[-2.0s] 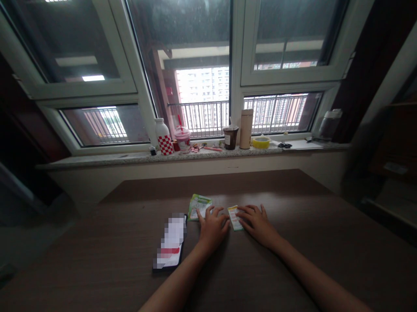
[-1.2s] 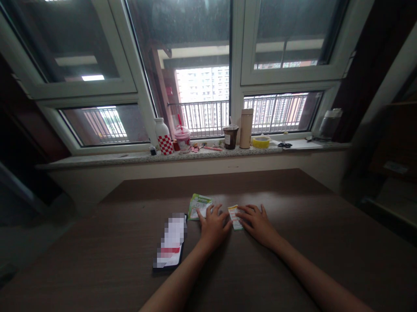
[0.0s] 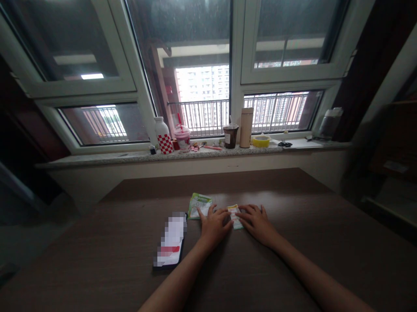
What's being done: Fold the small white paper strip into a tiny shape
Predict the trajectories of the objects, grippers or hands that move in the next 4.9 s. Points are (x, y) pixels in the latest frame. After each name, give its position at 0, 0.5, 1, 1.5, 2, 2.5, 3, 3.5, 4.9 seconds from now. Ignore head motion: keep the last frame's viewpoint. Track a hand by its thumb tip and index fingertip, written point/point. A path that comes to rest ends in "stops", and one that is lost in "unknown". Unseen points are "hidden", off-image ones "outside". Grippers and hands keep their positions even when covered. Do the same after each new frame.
right hand: (240, 220)/(234, 215) (238, 223)/(235, 215) (238, 225)/(235, 215) (238, 226)/(234, 215) (237, 226)/(233, 215) (242, 211)/(238, 210) (238, 209)/(237, 209) (238, 210)/(237, 210) (247, 226)/(238, 212)

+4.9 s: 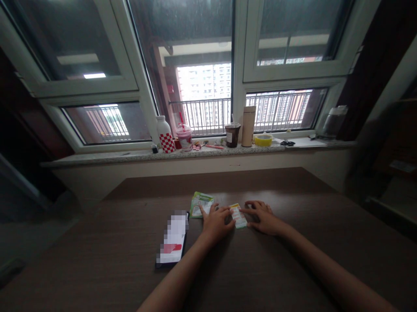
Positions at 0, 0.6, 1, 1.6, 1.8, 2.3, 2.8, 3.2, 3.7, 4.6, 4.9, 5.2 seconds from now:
right hand: (248, 225)/(240, 211) (246, 219)/(241, 213) (246, 216)/(243, 216) (243, 207)/(241, 206) (243, 208)/(240, 206) (242, 207)/(240, 206) (242, 211)/(240, 206) (243, 218)/(240, 207) (246, 229)/(241, 211) (246, 221)/(245, 220) (244, 216)/(243, 216) (242, 211)/(241, 210)

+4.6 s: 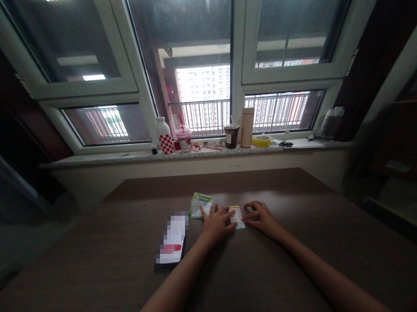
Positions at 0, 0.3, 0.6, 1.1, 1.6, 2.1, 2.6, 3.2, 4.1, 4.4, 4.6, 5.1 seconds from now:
right hand: (246, 221)/(244, 220) (244, 217)/(242, 216) (241, 211)/(241, 211) (241, 207)/(239, 206) (241, 206)/(239, 206) (241, 213)/(239, 207) (244, 224)/(239, 209) (245, 228)/(240, 211) (243, 213)/(242, 213) (241, 208)/(240, 207) stops

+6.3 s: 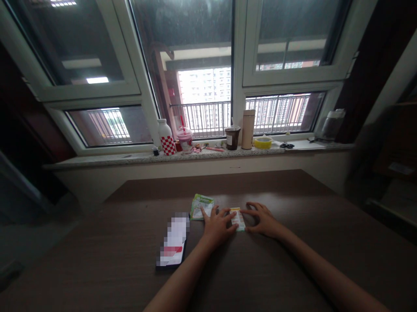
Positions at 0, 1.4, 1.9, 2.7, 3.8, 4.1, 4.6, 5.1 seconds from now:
left hand: (238, 225)/(237, 213) (234, 223)/(237, 219) (235, 226)/(240, 220) (232, 224)/(233, 222) (231, 224)/(230, 220) (236, 226)/(236, 219) stops
right hand: (246, 230)/(241, 211) (247, 224)/(239, 220) (245, 223)/(239, 222) (249, 220)/(244, 222) (253, 220)/(249, 223) (247, 224)/(241, 219) (245, 224)/(239, 220) (248, 223)/(243, 221)

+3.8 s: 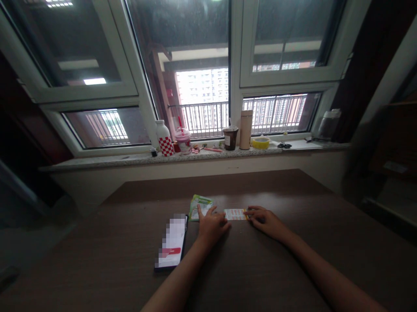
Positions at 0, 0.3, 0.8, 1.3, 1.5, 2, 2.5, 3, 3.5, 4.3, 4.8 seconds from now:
right hand: (251, 220)/(247, 223) (246, 224)/(239, 219) (244, 224)/(237, 220) (246, 223)/(241, 221) (248, 222)/(244, 222) (249, 221)/(246, 222) (249, 219)/(247, 221) (248, 220)/(248, 222) (247, 223)/(243, 217) (245, 222)/(240, 220) (244, 223)/(240, 223)

